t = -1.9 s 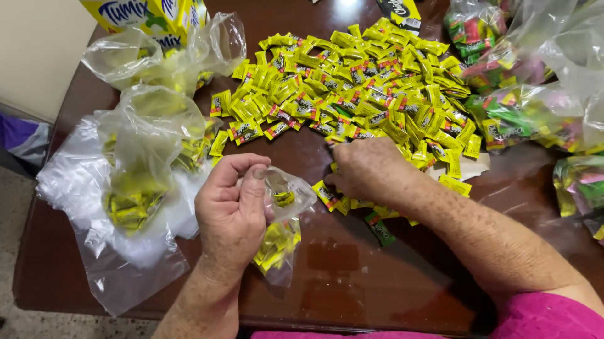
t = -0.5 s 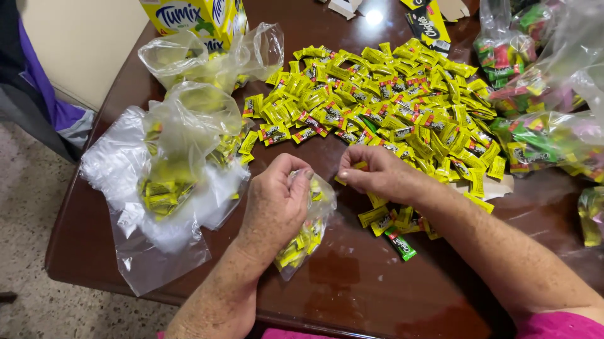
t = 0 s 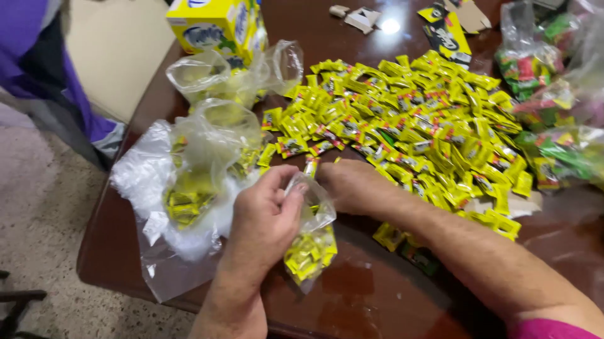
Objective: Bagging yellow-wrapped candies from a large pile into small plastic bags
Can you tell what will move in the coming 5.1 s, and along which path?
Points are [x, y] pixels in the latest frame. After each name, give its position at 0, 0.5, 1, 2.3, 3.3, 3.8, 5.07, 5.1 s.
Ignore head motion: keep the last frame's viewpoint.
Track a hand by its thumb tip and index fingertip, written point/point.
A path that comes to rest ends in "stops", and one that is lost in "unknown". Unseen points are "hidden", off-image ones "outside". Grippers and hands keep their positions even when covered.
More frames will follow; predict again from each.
clear plastic bag of yellow candies: [310, 235] [296, 241] [296, 249] [318, 213] [326, 216] [326, 217] [332, 216] [332, 215]
small handful of yellow candies: [344, 182] [315, 172] [280, 160] hidden hidden hidden hidden hidden
handful of yellow candies: hidden hidden hidden hidden [452, 113] [446, 121] [455, 125] [459, 125]
left hand: [300, 186]/[301, 173] [277, 182]/[287, 183] [259, 165]/[275, 168] [281, 187]/[287, 173] [299, 190]/[308, 185] [300, 192]/[310, 187] [305, 193]/[314, 189] [305, 193]/[314, 189]
right hand: [318, 198]/[318, 182] [313, 176]/[313, 167] [282, 156]/[280, 155] [312, 175]/[306, 169] [459, 95]/[445, 89] [463, 91]/[442, 88] [477, 74]/[437, 86] [477, 72]/[437, 88]

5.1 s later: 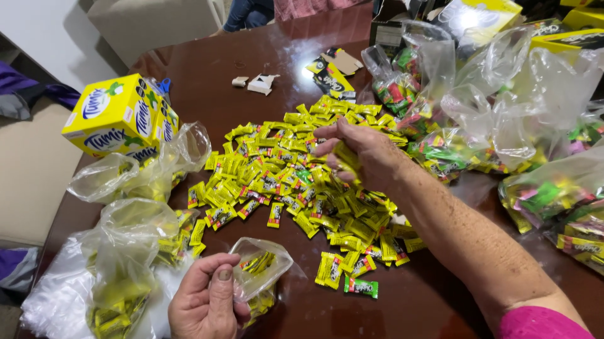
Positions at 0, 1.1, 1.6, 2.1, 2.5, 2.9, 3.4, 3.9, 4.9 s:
clear plastic bag of yellow candies: [259, 279] [264, 274] [267, 277] [268, 275] [265, 266] [253, 281] [252, 299] [208, 319] [219, 325]
handful of yellow candies: [344, 160] hidden hidden [343, 166] [305, 194] [238, 234] hidden hidden hidden
left hand: [225, 267]/[235, 258] [231, 272]/[242, 264] [239, 275]/[249, 267] [242, 271]/[243, 258] [242, 257]/[239, 237] [222, 258]/[217, 232] [218, 270]/[226, 256] [248, 268]/[254, 242] [242, 300]/[240, 271]
right hand: [339, 118]/[318, 135] [341, 192]/[343, 190] [326, 215]/[304, 219] [333, 155]/[329, 166] [293, 165]/[287, 179] [231, 213]/[219, 215] [245, 273]/[244, 274] [280, 267]/[267, 268] [292, 278]/[282, 289]

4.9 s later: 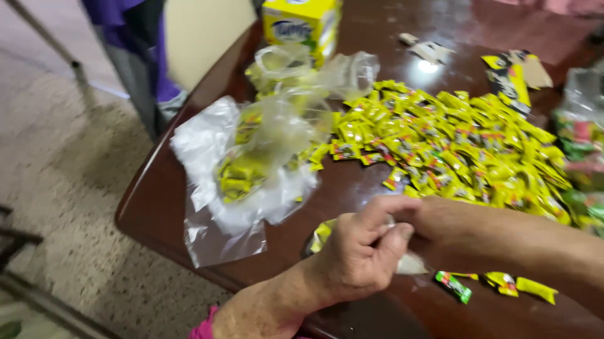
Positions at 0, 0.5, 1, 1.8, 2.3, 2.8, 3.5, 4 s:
clear plastic bag of yellow candies: [328, 237] [379, 217] [418, 218] [255, 142] [252, 69] [251, 72] stops
left hand: [405, 230]/[417, 205] [361, 191]/[362, 172] [379, 195]/[351, 144] [232, 129]/[239, 137] [240, 64]/[250, 64] [276, 63]/[287, 57] [378, 156]/[336, 126] [381, 173]/[338, 143]
right hand: [407, 239]/[390, 243] [441, 221]/[420, 218] [453, 177]/[441, 170] [510, 255]/[498, 254] unknown

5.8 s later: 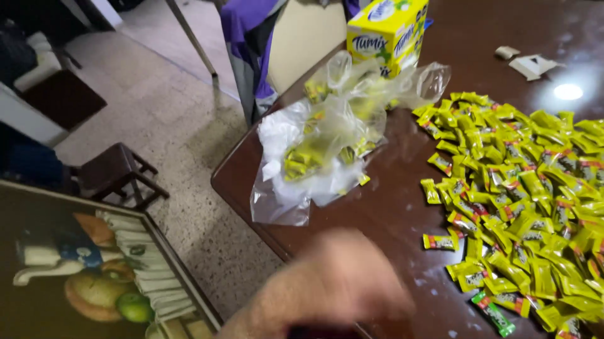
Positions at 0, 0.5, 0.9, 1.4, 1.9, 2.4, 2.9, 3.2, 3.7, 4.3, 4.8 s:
small clear plastic bag: [279, 198] [301, 189] [276, 147] [467, 244] [538, 181] [510, 199] [483, 198] [429, 167] [443, 174] [437, 182] [433, 184]
left hand: [354, 236]/[358, 226] [306, 175]/[299, 176] [250, 138]/[258, 140] [476, 188]/[491, 181] [465, 201]/[466, 200] [473, 209]/[454, 207] [456, 212]/[434, 211] [431, 165]/[413, 170] [447, 184]/[427, 186] [438, 177]/[434, 183] [431, 169]/[423, 173]

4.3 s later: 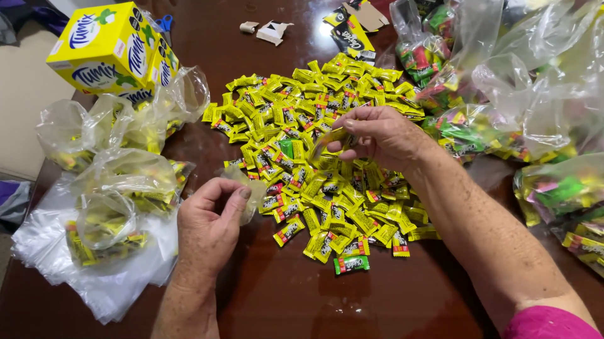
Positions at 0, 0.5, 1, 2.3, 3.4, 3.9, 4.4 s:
small clear plastic bag: [243, 193] [242, 197] [240, 200] [240, 197] [228, 208] [240, 212] [243, 211]
handful of yellow candies: [335, 138] [337, 143] [303, 162] [275, 143] hidden hidden hidden
handful of yellow candies: hidden hidden hidden hidden hidden [320, 128] [296, 137]
left hand: [244, 186]/[246, 193] [234, 182]/[230, 189] [235, 181]/[230, 187] [216, 170]/[223, 175] [194, 175]/[201, 179] [211, 181]/[216, 186] [213, 179]/[221, 183]
right hand: [344, 126]/[334, 127] [322, 154]/[325, 149] [300, 182]/[302, 175] [266, 164]/[258, 163] [292, 174]/[309, 144] [321, 144]/[308, 132] [299, 152]/[287, 140]

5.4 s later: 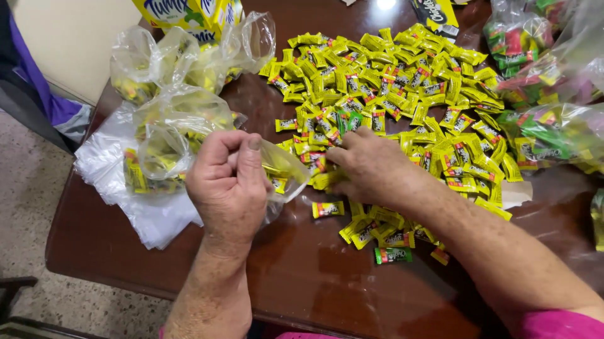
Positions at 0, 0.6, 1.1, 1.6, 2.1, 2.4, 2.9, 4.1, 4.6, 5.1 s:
small clear plastic bag: [281, 177] [286, 186] [288, 189] [290, 188] [290, 187] [295, 190] [314, 196] [238, 182] [243, 177] [269, 180]
handful of yellow candies: hidden hidden [359, 129] [366, 158] [346, 171] [334, 180] [342, 154] hidden hidden hidden
handful of yellow candies: hidden hidden hidden hidden hidden hidden hidden hidden [333, 134] [361, 126]
left hand: [255, 139]/[257, 145] [263, 139]/[268, 146] [268, 140]/[275, 149] [268, 139]/[275, 149] [271, 140]/[278, 149] [281, 142]/[289, 150] [301, 147]/[309, 156] [182, 142]/[193, 150] [183, 140]/[195, 146] [231, 142]/[238, 149]
right hand: [339, 191]/[332, 159] [327, 171]/[320, 161] [359, 137]/[348, 131] [344, 146]/[343, 150] [341, 204]/[331, 197] [335, 185]/[333, 183] [334, 130]/[322, 122] [331, 159]/[326, 158] [333, 150]/[329, 146] [349, 129]/[342, 126]

